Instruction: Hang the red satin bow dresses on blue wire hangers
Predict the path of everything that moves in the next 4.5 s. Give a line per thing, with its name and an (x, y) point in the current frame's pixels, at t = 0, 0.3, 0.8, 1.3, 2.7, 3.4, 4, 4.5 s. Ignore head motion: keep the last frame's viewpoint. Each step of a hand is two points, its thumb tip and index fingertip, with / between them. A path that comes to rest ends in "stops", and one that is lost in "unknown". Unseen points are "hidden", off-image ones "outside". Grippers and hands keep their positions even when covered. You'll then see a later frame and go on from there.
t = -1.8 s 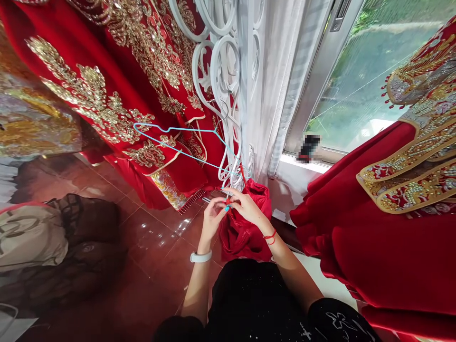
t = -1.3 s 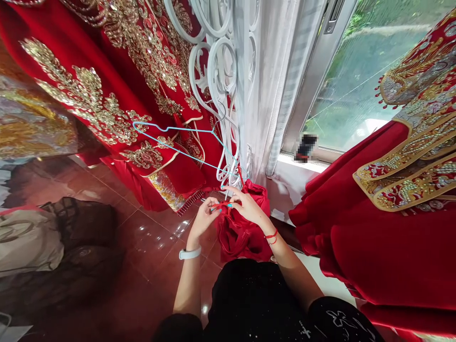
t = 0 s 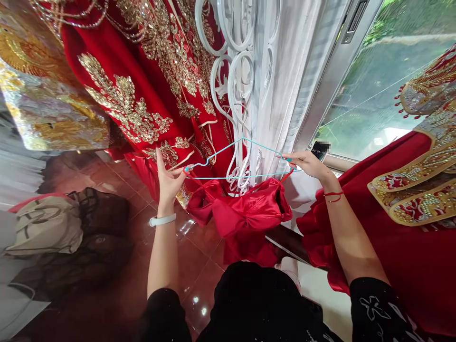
red satin bow dress: (244, 215) (248, 216) (251, 215) (247, 217) (250, 208) (253, 210) (252, 208) (251, 203)
left hand: (194, 165)/(165, 147) (208, 168)/(200, 141) (208, 194)/(205, 187) (202, 198)/(197, 195) (212, 176)/(208, 165) (213, 164)/(215, 163) (214, 165)/(215, 163) (209, 191)/(199, 179)
right hand: (287, 159)/(278, 159) (286, 159)/(277, 160) (216, 175)/(210, 165) (216, 175)/(212, 177) (280, 192)/(282, 187) (307, 163)/(310, 159) (287, 158)/(286, 147) (206, 170)/(204, 168)

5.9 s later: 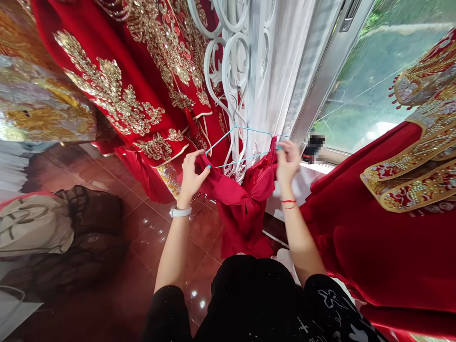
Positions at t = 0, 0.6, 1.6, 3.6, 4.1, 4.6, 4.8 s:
red satin bow dress: (246, 199) (256, 197) (252, 198) (237, 195) (240, 196) (249, 192) (243, 199)
left hand: (208, 167)/(204, 153) (270, 163)/(271, 162) (273, 162)/(274, 162) (253, 210)/(256, 200) (264, 174)/(263, 163) (231, 174)/(226, 166) (207, 156)/(188, 146)
right hand: (278, 152)/(277, 142) (302, 161)/(301, 161) (286, 136)/(283, 140) unknown

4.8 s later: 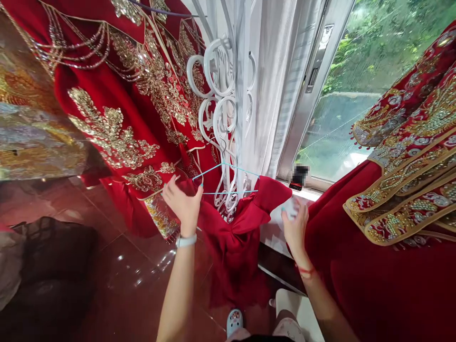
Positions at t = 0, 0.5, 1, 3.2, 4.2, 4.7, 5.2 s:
red satin bow dress: (234, 233) (231, 238) (230, 236) (232, 258) (235, 245) (233, 248) (234, 250)
blue wire hanger: (225, 180) (225, 179) (226, 179) (233, 175) (233, 175) (216, 173) (223, 179)
left hand: (198, 187)/(180, 178) (187, 187)/(187, 179) (189, 188)/(188, 180) (187, 218)/(189, 214) (179, 226)/(175, 217) (184, 227)/(175, 219) (178, 225)/(170, 216)
right hand: (282, 210)/(290, 199) (265, 183)/(262, 175) (263, 184)/(262, 175) (278, 216)/(277, 224) (264, 178)/(264, 174) (247, 187)/(248, 189) (259, 183)/(252, 181)

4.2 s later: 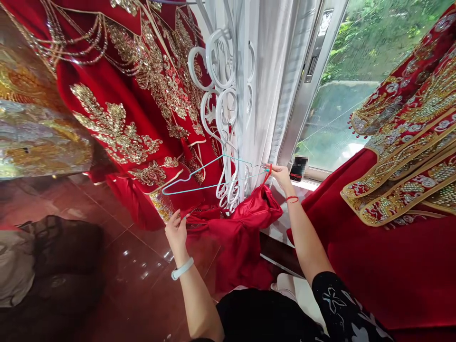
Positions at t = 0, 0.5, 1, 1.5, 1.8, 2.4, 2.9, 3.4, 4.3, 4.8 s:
red satin bow dress: (239, 233) (237, 235) (238, 237) (236, 238) (239, 236) (240, 234) (239, 235) (238, 230) (241, 225) (245, 223)
blue wire hanger: (219, 174) (218, 166) (224, 172) (227, 176) (232, 176) (229, 173) (231, 171) (234, 169) stops
left hand: (184, 217)/(180, 209) (190, 218)/(181, 211) (184, 216)/(176, 209) (171, 197)/(139, 186) (194, 185)/(181, 160) (206, 226)/(205, 230) (179, 205)/(178, 203) (202, 187)/(201, 174) (202, 184)/(199, 184) (202, 182)/(199, 182)
right hand: (265, 170)/(264, 165) (249, 178)/(250, 181) (260, 174)/(253, 173) (268, 169)/(261, 172) (267, 171)/(260, 173) (208, 193)/(201, 185) (205, 195)/(205, 194) (207, 194)/(205, 194) (282, 211)/(279, 211) (292, 173)/(293, 169)

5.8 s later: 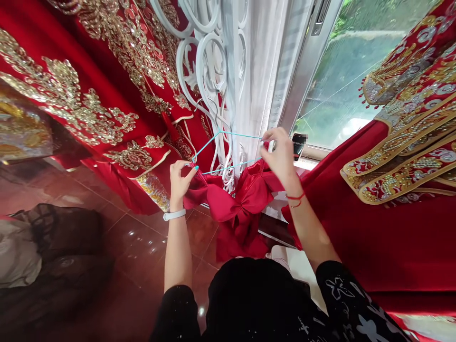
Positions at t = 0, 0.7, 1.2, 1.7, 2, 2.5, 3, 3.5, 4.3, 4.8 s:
blue wire hanger: (224, 152) (220, 153) (224, 148) (224, 150) (223, 151) (221, 152) (221, 154) (220, 151) (220, 150) (209, 147)
left hand: (196, 167)/(191, 165) (178, 183)/(176, 178) (201, 172)/(195, 160) (223, 166)/(222, 156) (262, 160)/(258, 164) (263, 161)/(257, 166) (253, 158)/(255, 150) (205, 162)/(205, 155) (178, 165)/(178, 156) (166, 195)/(170, 188)
right hand: (260, 148)/(255, 143) (193, 174)/(193, 179) (199, 175)/(194, 175) (277, 166)/(275, 160) (286, 160)/(284, 165) (286, 139)/(281, 143) (262, 144)/(257, 142) (263, 150)/(262, 143) (261, 142)/(254, 145) (271, 163)/(266, 164)

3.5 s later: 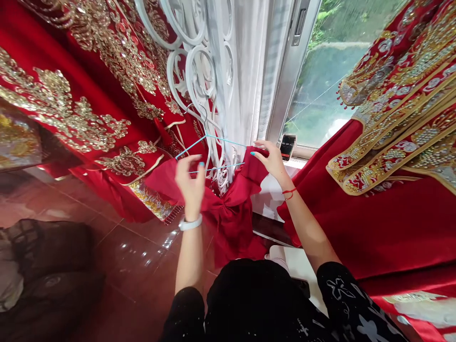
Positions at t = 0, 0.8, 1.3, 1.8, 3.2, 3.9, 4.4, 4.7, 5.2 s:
red satin bow dress: (227, 205) (226, 205) (228, 212) (228, 223) (227, 221) (229, 215) (235, 211) (232, 215) (230, 216)
blue wire hanger: (212, 154) (213, 154) (202, 151) (202, 151) (205, 157) (219, 157) (222, 151) (214, 154) (217, 154)
left hand: (198, 165)/(198, 157) (171, 169)/(171, 160) (161, 199)/(164, 192) (177, 204)/(179, 198) (172, 217)/(176, 220) (180, 175)/(179, 174) (191, 178)/(187, 165) (187, 204)/(186, 192) (184, 209)/(181, 208)
right hand: (254, 151)/(252, 145) (252, 144)/(246, 147) (263, 163)/(258, 164) (272, 168)/(272, 174) (245, 158)/(236, 147) (256, 147)/(244, 139) (206, 172)/(198, 163) (189, 178)/(185, 178) (192, 181)/(191, 181)

